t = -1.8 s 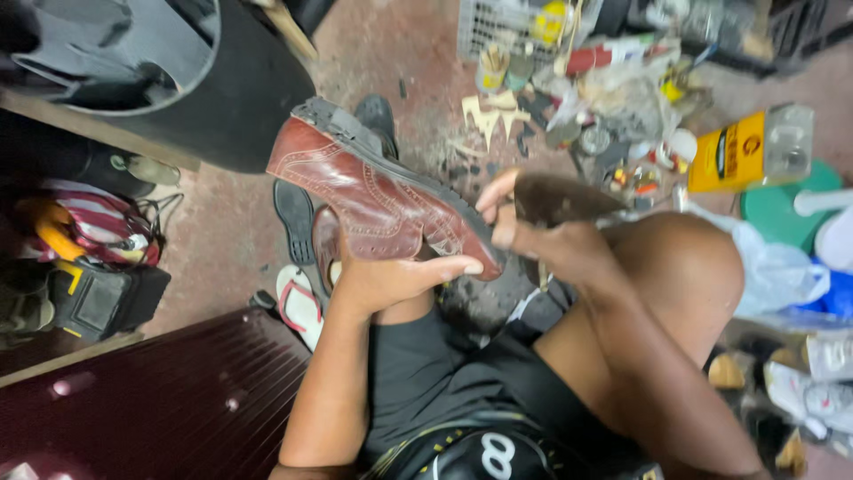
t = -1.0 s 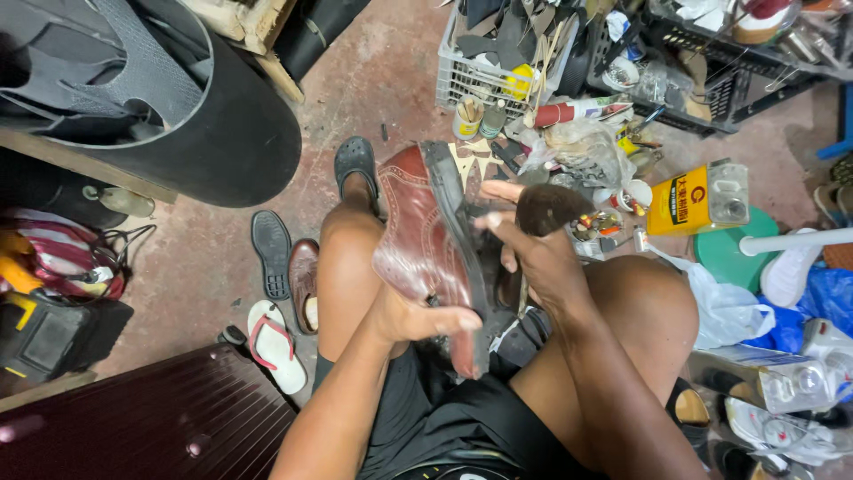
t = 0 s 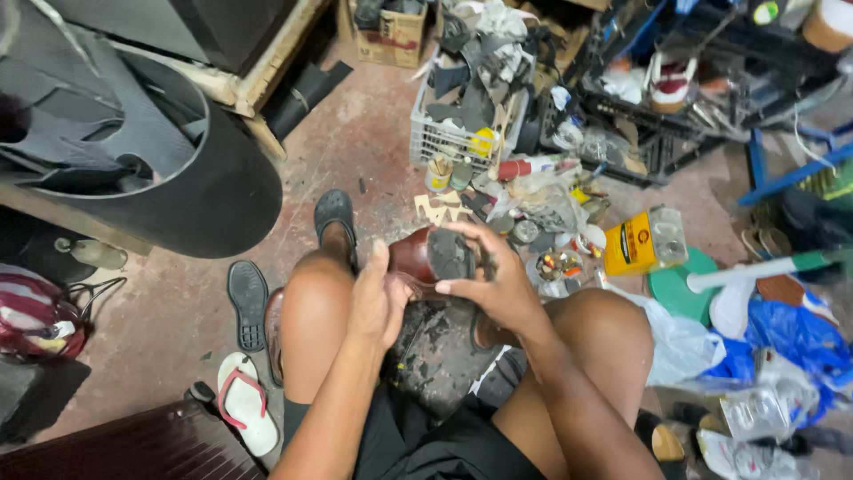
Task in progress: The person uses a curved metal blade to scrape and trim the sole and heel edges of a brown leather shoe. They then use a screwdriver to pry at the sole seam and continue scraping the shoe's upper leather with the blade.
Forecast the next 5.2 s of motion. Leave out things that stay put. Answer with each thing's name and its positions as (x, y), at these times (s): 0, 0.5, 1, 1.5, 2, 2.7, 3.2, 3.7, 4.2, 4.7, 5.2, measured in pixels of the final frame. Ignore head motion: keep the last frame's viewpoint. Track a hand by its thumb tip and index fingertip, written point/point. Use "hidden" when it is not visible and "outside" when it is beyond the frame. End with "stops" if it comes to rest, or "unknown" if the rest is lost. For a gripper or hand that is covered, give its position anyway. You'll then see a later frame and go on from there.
brown leather shoe with worn sole: (429, 260) (425, 250) (423, 282) (477, 280) (489, 267) (490, 252) (473, 282) (427, 225) (358, 261) (331, 270) (418, 282)
curved metal blade: (523, 258) (545, 269) (545, 246) (577, 244) (595, 243) (604, 244) (562, 269) (566, 248) (534, 263) (493, 269) (504, 264)
left hand: (389, 245)/(425, 239) (330, 244)/(375, 226) (336, 295)/(387, 265) (435, 301)/(426, 317) (458, 308)/(447, 297) (467, 307)/(446, 293) (441, 299)/(475, 271) (389, 190)/(428, 193) (302, 259)/(337, 236) (255, 272)/(316, 215) (449, 346)/(452, 259)
right hand: (441, 289)/(448, 226) (568, 214)/(539, 196) (530, 221)/(511, 237) (558, 223)/(536, 202) (575, 217)/(533, 195) (576, 225)/(548, 209) (520, 280)/(499, 232) (569, 221)/(517, 206) (506, 250)/(490, 269) (465, 267)/(459, 279) (476, 257)/(459, 253)

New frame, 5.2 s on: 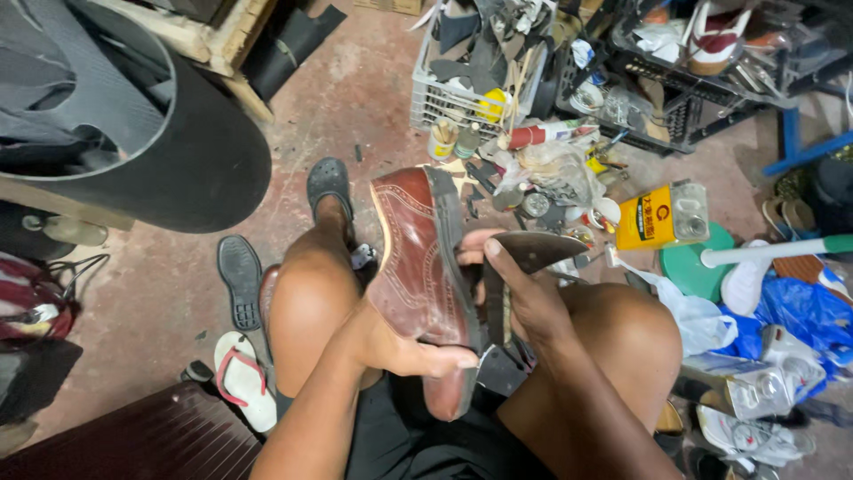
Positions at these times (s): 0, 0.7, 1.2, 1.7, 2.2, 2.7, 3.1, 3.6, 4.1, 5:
brown leather shoe with worn sole: (426, 280) (484, 295) (499, 275) (460, 270) (397, 252) (387, 254) (399, 248) (433, 223) (483, 248) (284, 264)
curved metal blade: (524, 256) (565, 260) (582, 251) (540, 262) (839, 334) (573, 413) hidden hidden hidden hidden
left hand: (463, 363)/(467, 259) (529, 395)/(516, 353) (518, 372)/(500, 301) (436, 242)/(465, 224) (345, 220)/(368, 212) (338, 232)/(352, 234) (351, 225)/(366, 228) (385, 188)/(412, 183) (410, 163)/(469, 153) (214, 244)/(273, 238)
right hand: (492, 248)/(472, 242) (541, 242)/(500, 236) (552, 230)/(513, 226) (501, 252)/(494, 222) (839, 321)/(779, 344) (551, 419)/(565, 416) (556, 397)/(563, 394) (574, 375)/(571, 372) (633, 403)/(600, 389) (460, 203)/(448, 199)

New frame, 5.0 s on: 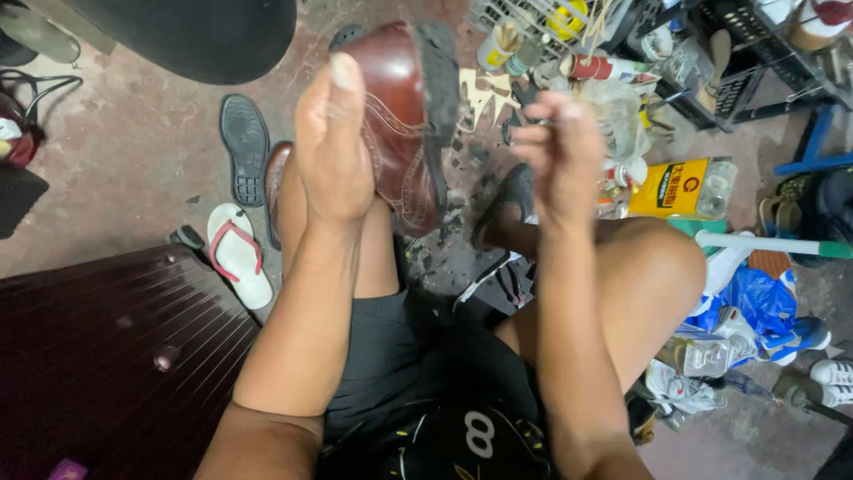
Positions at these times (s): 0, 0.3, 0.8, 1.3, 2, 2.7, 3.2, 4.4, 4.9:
brown leather shoe with worn sole: (407, 123) (334, 99) (308, 90) (313, 122) (387, 123) (400, 139) (381, 133) hidden hidden
left hand: (337, 71)/(396, 86) (228, 40)/(305, 46) (198, 45)/(237, 7) (228, 103)/(264, 88) (292, 42)/(347, 38) (298, 45)/(363, 43) (294, 45)/(343, 35) (416, 62)/(438, 65) (366, 55)/(389, 65)
right hand: (573, 110)/(552, 102) (389, 236)/(389, 244) (388, 261)/(385, 238) (402, 253)/(415, 239) (430, 261)/(417, 252) (417, 253)/(414, 259) (416, 276)/(418, 274) (398, 206)/(401, 201) (393, 192)/(398, 187)

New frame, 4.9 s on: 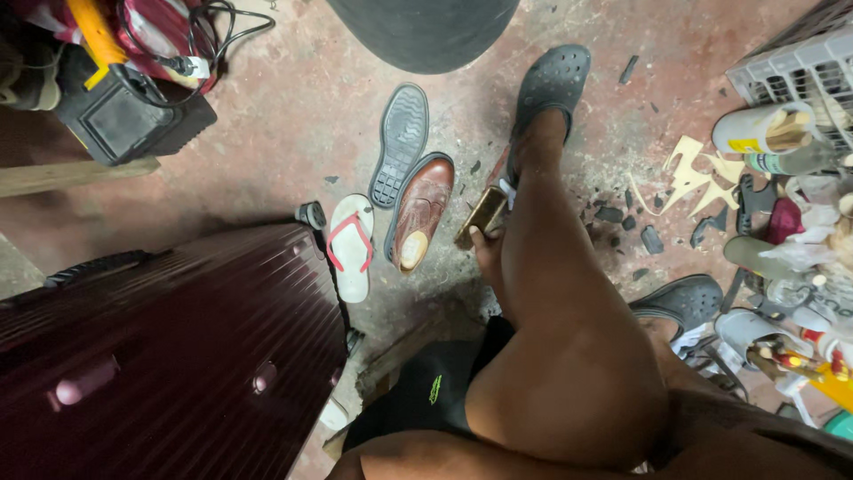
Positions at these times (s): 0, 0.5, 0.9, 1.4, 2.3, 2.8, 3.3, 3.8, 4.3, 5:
brown leather shoe with worn sole: hidden hidden hidden (760, 399) (703, 361) (733, 381) (798, 442) (653, 380) (608, 384) (681, 357)
yellow and black screwdriver: hidden hidden hidden (653, 423) (653, 423) (653, 423) hidden hidden hidden (555, 365)
wooden brush: (481, 217) (478, 223) (472, 262) (501, 279) (555, 310) (626, 277) (659, 273) stops
left hand: (695, 324)/(713, 328) (761, 333)/(772, 344) (821, 351)/(818, 364) (707, 406)/(706, 405) (648, 381)/(652, 391) (705, 370)/(696, 391) (805, 372)/(803, 386) (623, 409)/(628, 393) (597, 355)/(597, 344) (656, 310)/(655, 314)
right hand: (542, 261)/(548, 255) (543, 248)/(550, 244) (539, 246)/(546, 242) (478, 324)/(484, 320) (568, 322)/(567, 308) (632, 282)/(646, 271) (520, 372)/(531, 357) (502, 402)/(507, 398) (493, 388)/(491, 386) (520, 362)/(529, 364)

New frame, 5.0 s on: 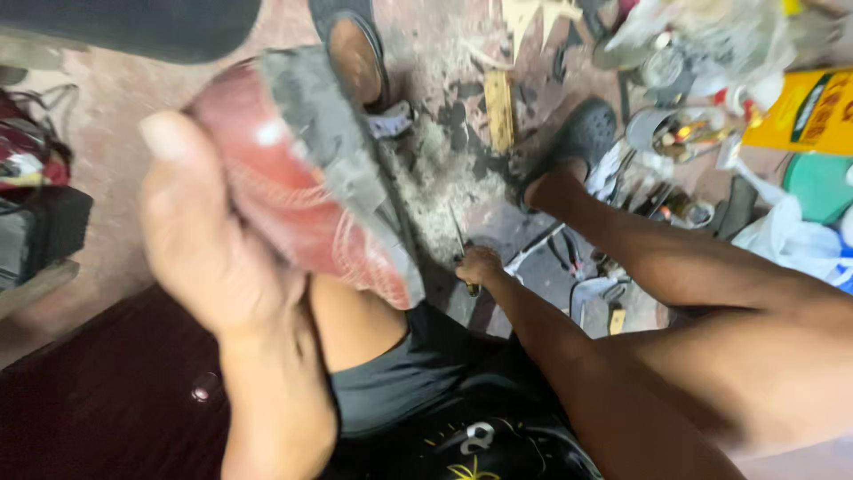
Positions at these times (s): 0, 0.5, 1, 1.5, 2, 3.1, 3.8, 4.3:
brown leather shoe with worn sole: (313, 173) (374, 209) (396, 217) (434, 158) (514, 186) (666, 177) (530, 62) (533, 76)
yellow and black screwdriver: (464, 253) (487, 257) (682, 406) outside outside outside outside (838, 418)
left hand: (151, 137)/(260, 146) (247, 122)/(328, 109) (349, 142)/(378, 144) (378, 118)/(412, 111) (465, 192)/(484, 192) (631, 247)/(647, 214) (393, 145)/(476, 96) (390, 170)/(474, 100)
right hand: (451, 268)/(466, 266) (487, 183)/(473, 177) (610, 308)/(618, 257) (645, 310)/(665, 261) (711, 296)/(687, 275) (692, 301)/(707, 238) (662, 284)/(665, 233) (640, 285)/(646, 234)

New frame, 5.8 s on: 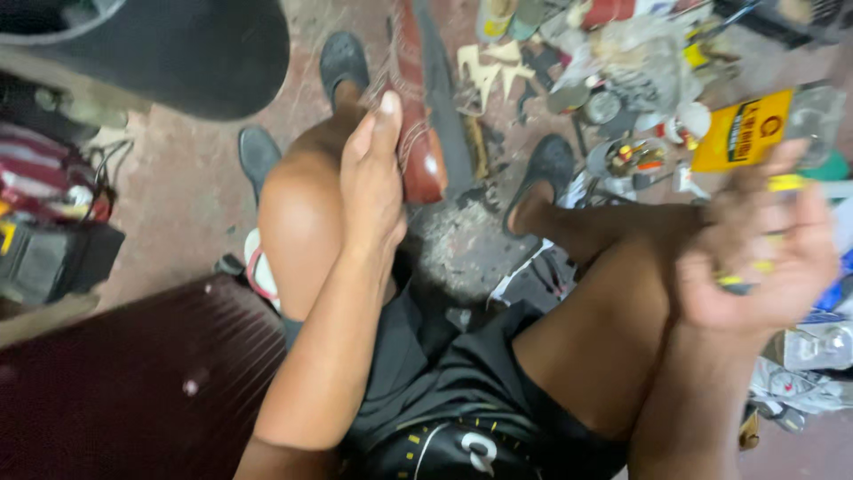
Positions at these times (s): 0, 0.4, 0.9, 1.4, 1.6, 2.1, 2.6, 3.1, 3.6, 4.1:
brown leather shoe with worn sole: (424, 107) (407, 100) (384, 118) (381, 109) (395, 94) (419, 158) (420, 176) stops
yellow and black screwdriver: (773, 193) (632, 204) outside (685, 169) (629, 142) (494, 213) (461, 237) (460, 230) stops
left hand: (386, 101)/(414, 119) (410, 106)/(420, 101) (385, 111)/(393, 130) (383, 121)/(383, 110) (397, 95)/(405, 97) (423, 145)/(424, 156) (434, 190)/(423, 188) (438, 191)/(430, 194) (441, 188)/(431, 191) (442, 192)/(426, 200)
right hand: (826, 196)/(795, 166) (625, 237)/(609, 192) outside (710, 213)/(657, 169) (652, 193)/(621, 149) (495, 225)/(492, 207) (462, 242)/(461, 225) (466, 243)/(463, 232) (458, 261)/(455, 232) (454, 272)/(457, 237)

